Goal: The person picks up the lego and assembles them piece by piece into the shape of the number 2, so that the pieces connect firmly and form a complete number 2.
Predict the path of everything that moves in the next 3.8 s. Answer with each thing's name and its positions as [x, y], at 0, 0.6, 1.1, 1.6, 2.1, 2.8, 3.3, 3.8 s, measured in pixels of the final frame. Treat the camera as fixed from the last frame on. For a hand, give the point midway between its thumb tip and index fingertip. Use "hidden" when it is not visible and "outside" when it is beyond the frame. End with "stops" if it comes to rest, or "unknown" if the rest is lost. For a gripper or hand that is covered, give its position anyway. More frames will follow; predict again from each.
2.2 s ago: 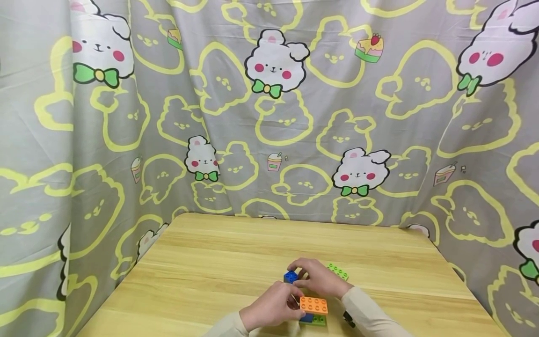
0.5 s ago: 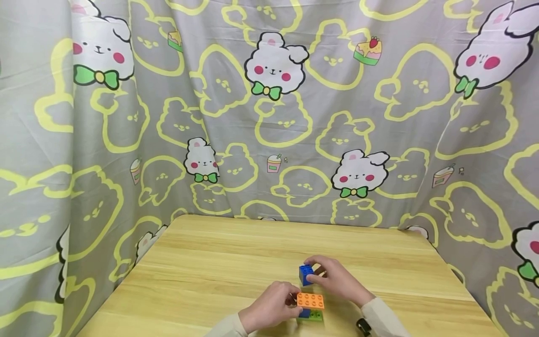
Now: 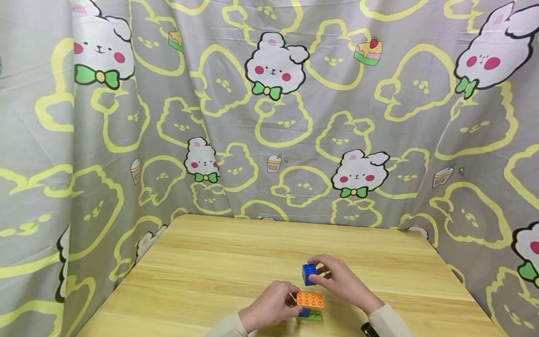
blue square lego brick: [310, 274] [315, 281] [314, 283] stops
right hand: [308, 272] [313, 279] [312, 283] [310, 288] [310, 292] stops

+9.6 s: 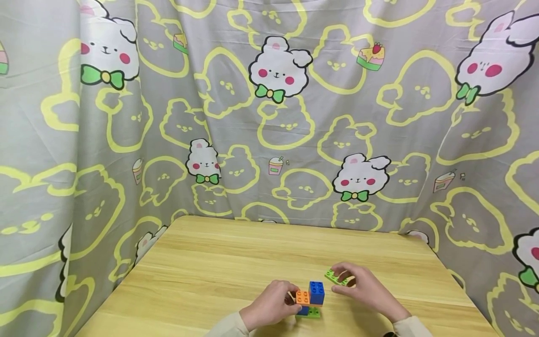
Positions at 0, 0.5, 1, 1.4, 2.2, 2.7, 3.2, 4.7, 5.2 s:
flat green lego plate: [335, 277] [335, 277] [336, 277] [336, 277] [338, 280] [339, 282] [339, 281] [330, 265] [322, 269]
left hand: [304, 307] [304, 306] [304, 305] [303, 305] [304, 306] [304, 306] [304, 306] [298, 277] [301, 274]
right hand: [331, 281] [339, 276] [342, 279] [341, 285] [344, 288] [344, 290] [347, 288] [336, 270] [328, 274]

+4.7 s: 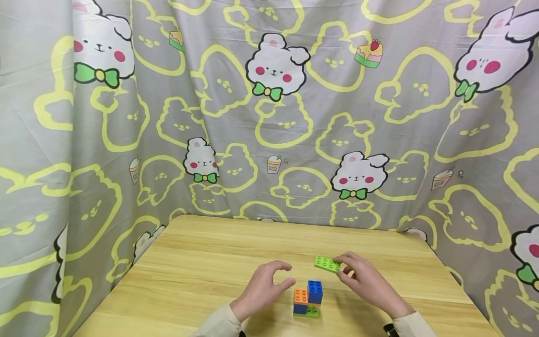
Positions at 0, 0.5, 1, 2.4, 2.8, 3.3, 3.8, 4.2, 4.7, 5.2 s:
flat green lego plate: [328, 265] [320, 269] [312, 275] [310, 283] stops
left hand: [296, 276] [299, 273] [301, 275] [302, 286] stops
right hand: [334, 269] [326, 273] [318, 279] [315, 288] stops

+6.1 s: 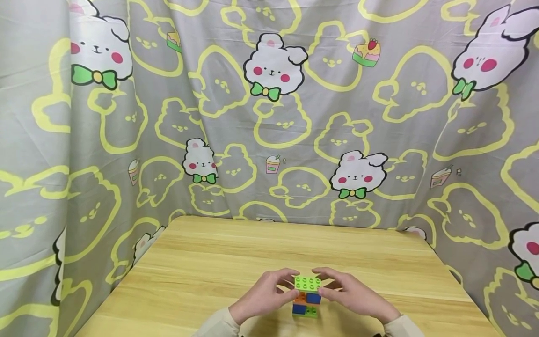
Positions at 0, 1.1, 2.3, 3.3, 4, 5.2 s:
stack of orange, blue and green lego pieces: [303, 306] [303, 306] [303, 314] [304, 313] [304, 314] [303, 318]
right hand: [316, 282] [319, 290] [318, 285] [317, 287] [316, 290] [315, 297]

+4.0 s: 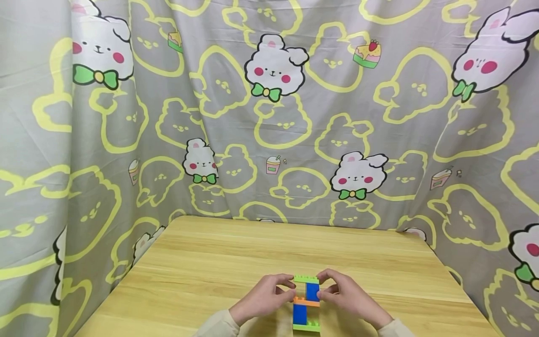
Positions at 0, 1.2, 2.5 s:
flat green lego plate: [307, 279] [305, 286] [304, 291]
right hand: [316, 291] [315, 297] [315, 302]

